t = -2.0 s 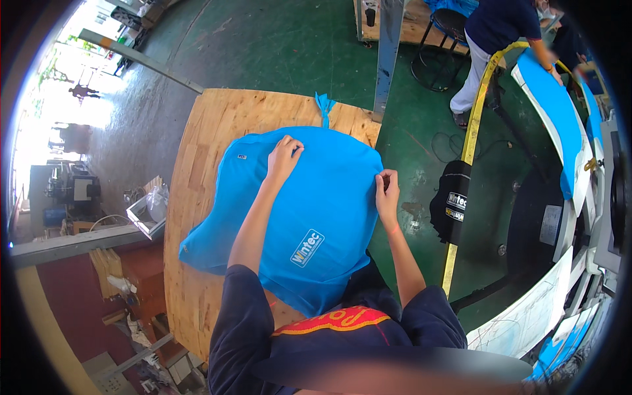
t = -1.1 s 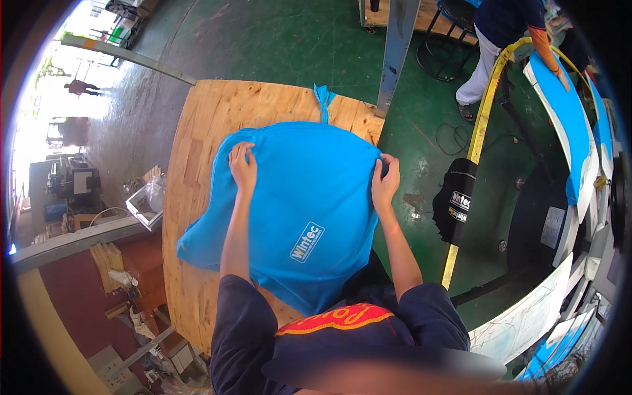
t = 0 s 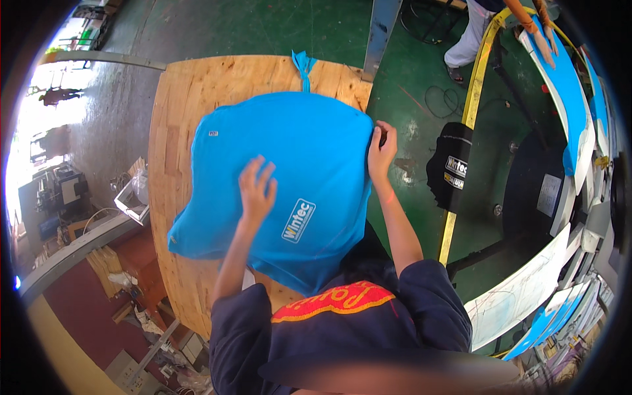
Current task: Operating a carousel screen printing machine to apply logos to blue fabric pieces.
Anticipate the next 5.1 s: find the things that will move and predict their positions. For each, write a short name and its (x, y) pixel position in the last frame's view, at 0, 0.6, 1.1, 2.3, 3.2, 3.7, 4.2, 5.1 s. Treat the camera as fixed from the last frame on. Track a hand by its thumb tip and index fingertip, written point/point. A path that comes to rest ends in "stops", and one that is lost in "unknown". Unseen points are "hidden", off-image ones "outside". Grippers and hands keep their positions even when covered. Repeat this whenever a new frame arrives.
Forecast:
blue Wintec fabric piece: (286, 183) (283, 183) (282, 173) (268, 162) stops
blue Wintec fabric piece: (533, 331) (533, 331) (533, 331) (533, 331) (505, 286) (497, 314) (447, 343) (269, 315)
left hand: (274, 180)/(273, 165) (260, 262)/(263, 257) (278, 273)/(280, 269) (499, 268)/(501, 262) (546, 244)/(536, 239) (469, 313)/(461, 308) (422, 362)/(438, 367) (174, 328)/(165, 310)
right hand: (378, 129)/(379, 125) (325, 284)/(322, 278) (335, 287)/(334, 285) (485, 317)/(492, 316) (483, 313)/(490, 313) (508, 325)/(514, 327) (540, 335)/(548, 339) (268, 178)/(244, 179)

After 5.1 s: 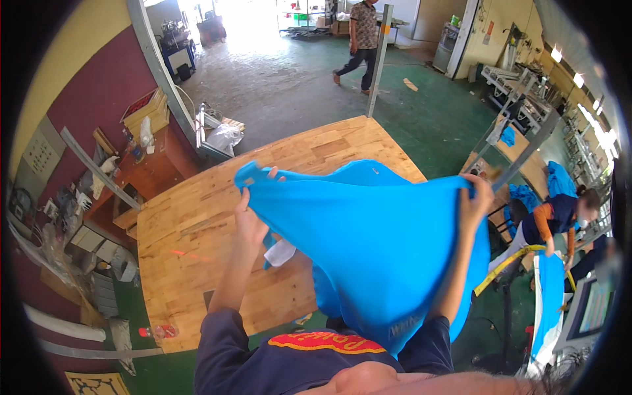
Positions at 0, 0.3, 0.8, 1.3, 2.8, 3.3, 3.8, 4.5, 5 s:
blue Wintec fabric piece: (380, 247) (353, 209) (348, 202) (346, 208) (367, 225) (376, 230) (374, 229) (358, 230) (360, 228)
left hand: (244, 184)/(265, 170) (257, 178)/(267, 174) (252, 185)/(251, 180) (248, 192)/(243, 182) (349, 195)/(352, 193) (398, 195)/(400, 192) (393, 183)/(395, 181) (360, 164)/(358, 163) (350, 192)/(353, 185)
right hand: (464, 186)/(466, 178) (385, 166)/(384, 164) (369, 164)/(369, 163) (367, 163)/(368, 159) (417, 259)/(419, 255) (436, 252)/(436, 254) (440, 242)/(441, 244) (396, 199)/(399, 191) (374, 205)/(376, 190)

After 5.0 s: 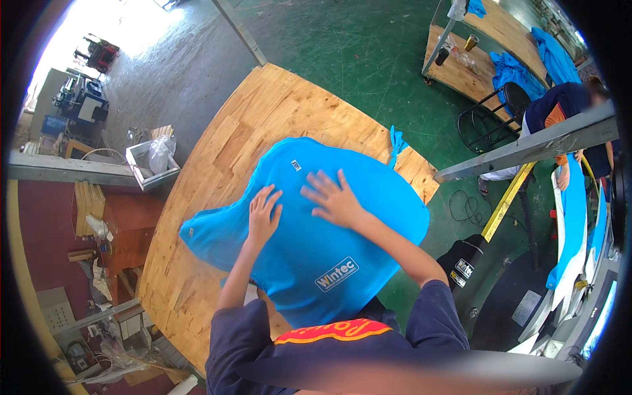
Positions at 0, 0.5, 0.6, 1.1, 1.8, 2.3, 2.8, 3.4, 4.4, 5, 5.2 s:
blue Wintec fabric piece: (316, 227) (306, 231) (305, 228) (320, 228) (308, 235) (320, 128) stops
left hand: (279, 204)/(279, 193) (224, 237)/(219, 222) (214, 239)/(209, 225) (323, 294)/(331, 276) (330, 330)/(335, 322) (330, 351)/(334, 346) (357, 365)/(360, 359) outside outside unknown
right hand: (316, 204)/(311, 182) (331, 227)/(323, 206) (356, 204)/(353, 182) (421, 232)/(435, 220) (347, 291)/(359, 278) (343, 297)/(339, 304) (364, 348)/(361, 344) outside outside/(483, 394) outside outside

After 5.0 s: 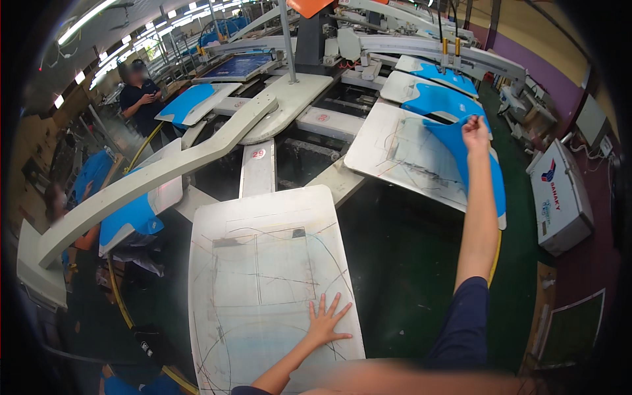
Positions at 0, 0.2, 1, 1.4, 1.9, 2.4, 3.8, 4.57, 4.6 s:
blue Wintec fabric piece: (469, 153) (487, 163) outside hidden hidden hidden hidden hidden hidden
right hand: (482, 114)/(475, 117) (517, 135)/(513, 141) unknown

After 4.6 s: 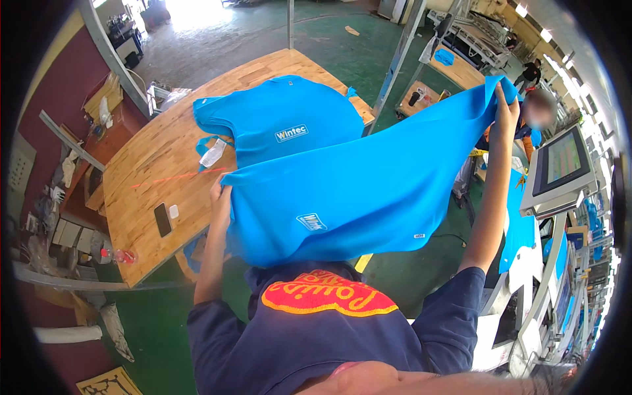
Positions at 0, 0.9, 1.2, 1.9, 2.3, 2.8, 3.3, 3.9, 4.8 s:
blue Wintec fabric piece: (355, 197) (311, 187) (303, 183) (308, 185) (290, 183) (246, 120) (279, 135) stops
left hand: (232, 178)/(237, 174) (324, 125)/(331, 117) (295, 112)/(302, 100) (201, 98)/(198, 94) (192, 144)/(187, 138) (135, 133)/(138, 132) (212, 114)/(214, 116) (219, 117)/(216, 117) (194, 115)/(194, 121)
right hand: (498, 83)/(496, 82) (324, 210)/(346, 165) (353, 220)/(353, 213) (395, 174)/(401, 168) (392, 159)/(392, 145) (417, 67)/(422, 65) (296, 78)/(293, 70) (292, 94)/(286, 92) (292, 81)/(293, 83)

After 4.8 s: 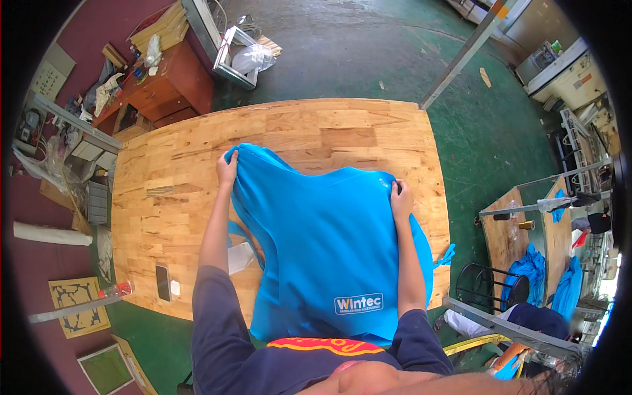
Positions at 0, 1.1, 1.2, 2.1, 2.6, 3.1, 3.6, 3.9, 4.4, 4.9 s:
blue Wintec fabric piece: (331, 247) (341, 255) (338, 255) (334, 256) (336, 255) (341, 256) (340, 245) stops
left hand: (240, 149)/(239, 152) (286, 254)/(291, 247) (286, 260)/(291, 253) (268, 254)/(269, 249) (267, 185)/(266, 168) unknown
right hand: (396, 180)/(396, 181) (303, 336)/(305, 329) (303, 334)/(304, 329) (407, 315)/(415, 315) (415, 324)/(414, 325) (394, 271)/(405, 261) (378, 279)/(390, 263) (388, 304)/(405, 299) (315, 351)/(324, 346) outside

